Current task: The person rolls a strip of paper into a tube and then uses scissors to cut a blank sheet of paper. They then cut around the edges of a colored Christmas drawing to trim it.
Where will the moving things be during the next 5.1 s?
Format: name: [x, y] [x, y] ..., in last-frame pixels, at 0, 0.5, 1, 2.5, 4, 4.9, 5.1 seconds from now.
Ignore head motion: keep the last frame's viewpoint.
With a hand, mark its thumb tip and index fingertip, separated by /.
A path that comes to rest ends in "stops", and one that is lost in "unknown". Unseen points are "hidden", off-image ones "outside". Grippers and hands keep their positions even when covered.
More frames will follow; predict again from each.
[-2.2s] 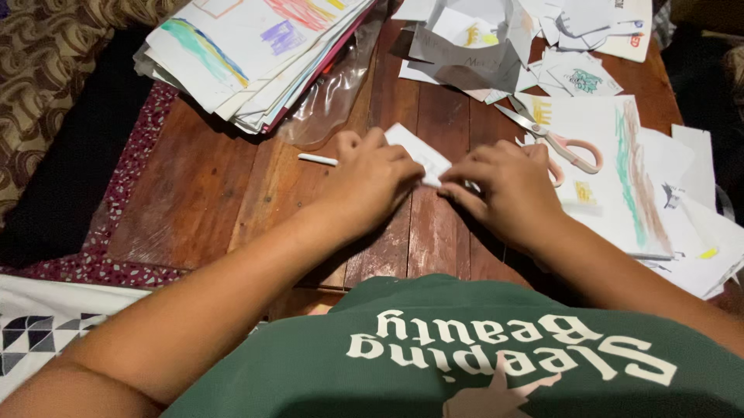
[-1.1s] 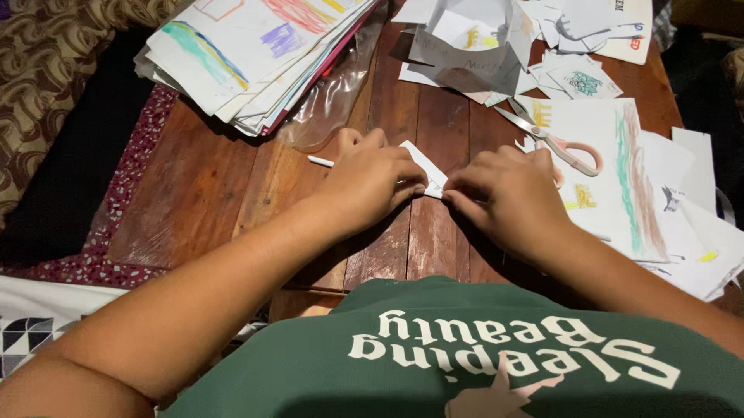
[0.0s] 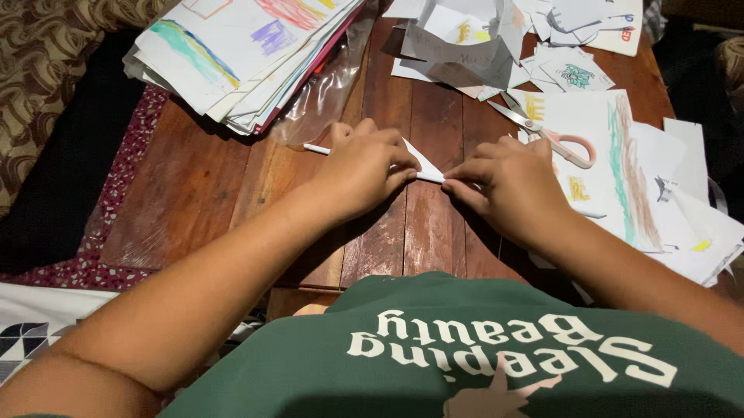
rolled white paper tube: [434, 176] [437, 179] [435, 178] [435, 157] [439, 112] [424, 109] [427, 118]
left hand: [412, 176]/[410, 171] [415, 170]/[416, 166] [412, 177]/[416, 170] [416, 159]/[417, 152] [425, 81]/[432, 99] [389, 56]/[401, 67] [385, 53]/[403, 59]
right hand: [451, 190]/[454, 181] [447, 186]/[450, 182] [440, 186]/[442, 180] [441, 164]/[452, 159] [456, 122]/[448, 131] [432, 119]/[427, 131] [426, 100]/[410, 124]

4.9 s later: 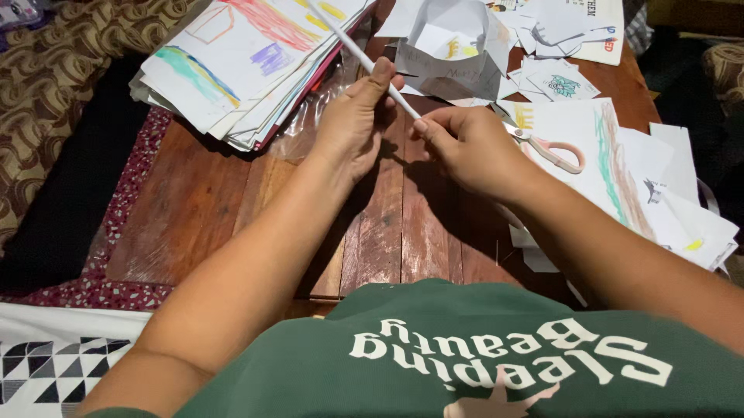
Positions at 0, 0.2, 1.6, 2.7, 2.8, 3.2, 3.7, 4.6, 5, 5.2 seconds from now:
rolled white paper tube: [418, 118] [422, 127] [409, 131] [403, 128] [423, 135] [409, 112] [419, 109] [416, 114] [411, 112] [420, 115]
left hand: [383, 69]/[396, 79] [379, 67]/[397, 71] [362, 66]/[382, 76] [350, 56]/[371, 60] [392, 64]/[411, 65] [344, 42]/[362, 48] [370, 59]/[393, 86] [379, 65]/[392, 74] [376, 65]/[388, 69] [372, 63]/[392, 62]
right hand: [426, 128]/[422, 140] [419, 111]/[404, 134] [423, 140]/[407, 165] [408, 128]/[407, 156] [399, 89]/[390, 116] [407, 106]/[410, 136] [421, 103]/[417, 130] [410, 105]/[409, 129] [409, 104]/[404, 131] [417, 93]/[417, 120]

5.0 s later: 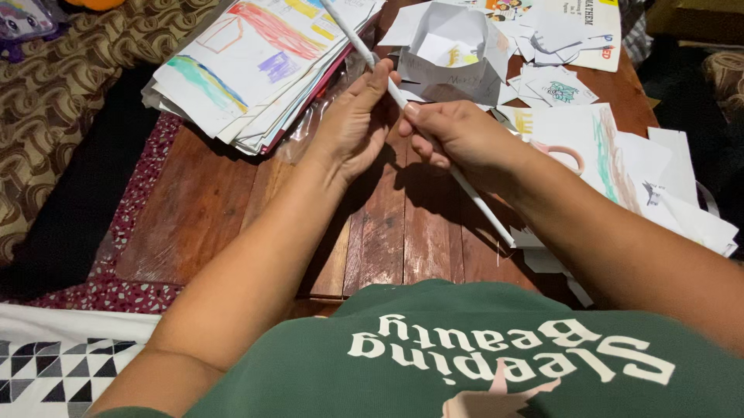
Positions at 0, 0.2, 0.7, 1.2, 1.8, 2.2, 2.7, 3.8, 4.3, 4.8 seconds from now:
rolled white paper tube: [413, 116] [421, 118] [417, 111] [421, 116] [414, 113] [429, 113] [418, 95] [414, 104] stops
left hand: [378, 70]/[389, 73] [373, 68]/[394, 66] [372, 65]/[385, 73] [383, 73]/[404, 75] [380, 68]/[382, 84] [368, 63]/[382, 60] [383, 61]/[383, 65] [379, 54]/[379, 68] [384, 58]/[380, 75] [394, 63]/[374, 76]
right hand: [411, 108]/[405, 135] [418, 97]/[418, 124] [416, 100]/[409, 123] [412, 106]/[408, 122] [412, 110]/[408, 130] [430, 85]/[419, 101] [413, 99]/[411, 99] [417, 108]/[412, 126] [410, 102]/[417, 112] [410, 111]/[421, 117]

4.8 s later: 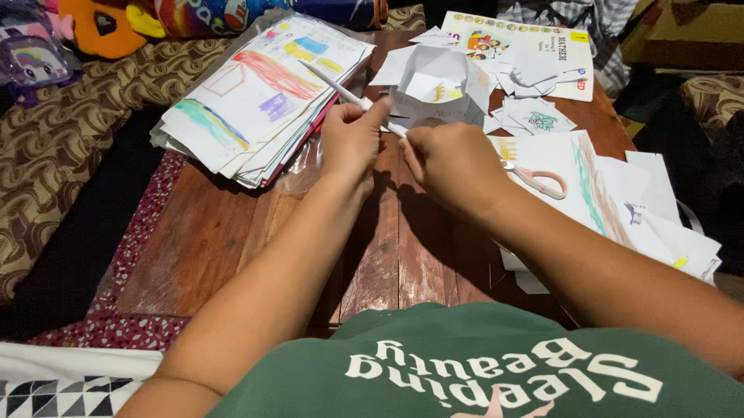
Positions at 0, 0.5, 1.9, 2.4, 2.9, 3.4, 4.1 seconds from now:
rolled white paper tube: [402, 134] [401, 143] [416, 139] [424, 145] [415, 153] [401, 136] [395, 143]
left hand: [387, 100]/[369, 111] [379, 109]/[374, 116] [367, 97]/[380, 106] [367, 89]/[383, 90] [362, 105]/[377, 99] [362, 99]/[374, 100] [355, 107]/[365, 115]
right hand: [402, 144]/[412, 148] [414, 160]/[422, 161] [418, 128]/[408, 142] [418, 124]/[408, 141] [410, 134]/[407, 152] [404, 135]/[393, 156] [399, 148]/[392, 152]

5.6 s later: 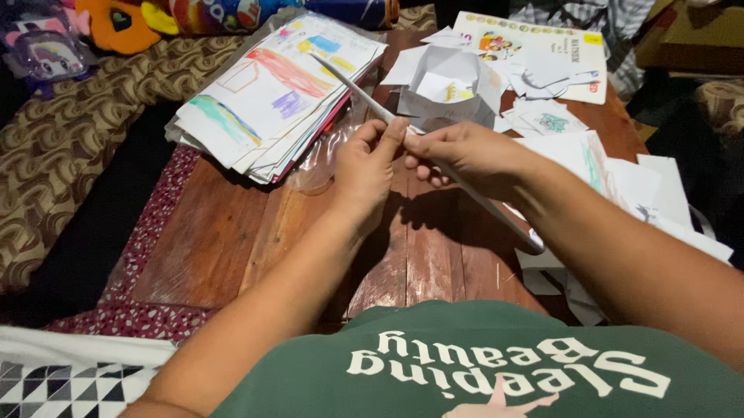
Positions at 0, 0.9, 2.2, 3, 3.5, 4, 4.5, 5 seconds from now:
rolled white paper tube: [418, 139] [338, 129] [389, 154] [405, 149] [410, 150] [410, 158] [420, 155] [416, 146]
left hand: [401, 121]/[407, 137] [253, 87]/[261, 100] [309, 92]/[319, 98] [375, 106]/[375, 125] [363, 113]/[367, 114] [366, 114]/[375, 114] [384, 127]/[392, 127] [393, 125]/[402, 129]
right hand: [412, 139]/[407, 164] [456, 175]/[446, 172] [395, 164]/[395, 185] [404, 152]/[409, 163] [412, 144]/[404, 158] [406, 152]/[416, 160] [402, 127]/[401, 141] [404, 140]/[404, 149]

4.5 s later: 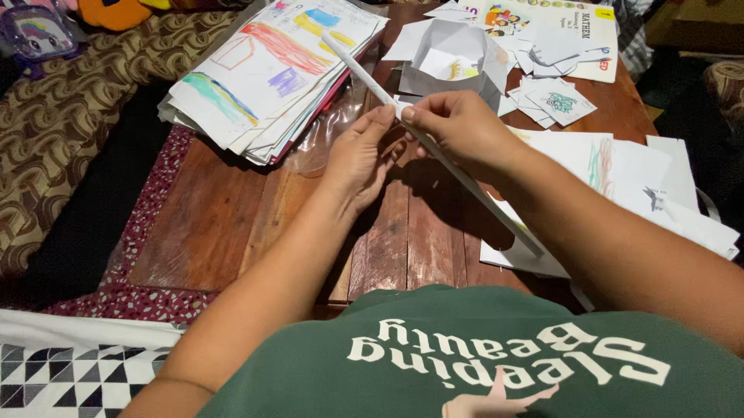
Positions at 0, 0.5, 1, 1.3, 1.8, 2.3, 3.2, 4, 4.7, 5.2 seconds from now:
rolled white paper tube: [424, 139] [420, 130] [415, 132] [422, 138] [486, 124] [497, 141] [486, 144] [495, 148] stops
left hand: [387, 111]/[394, 111] [396, 109]/[405, 113] [393, 115]/[401, 122] [403, 124]/[409, 132] [445, 149]/[453, 123] [451, 162]/[451, 142] [416, 153]/[420, 132] [257, 115]/[243, 101] [230, 138]/[227, 130] [252, 138]/[228, 113]
right hand: [406, 110]/[404, 125] [408, 124]/[407, 134] [411, 119]/[407, 130] [419, 130]/[413, 145] [479, 126]/[484, 125] [492, 162]/[518, 155] [468, 154]/[460, 136] [378, 172]/[377, 163] [337, 179]/[336, 176] [328, 178]/[326, 175]

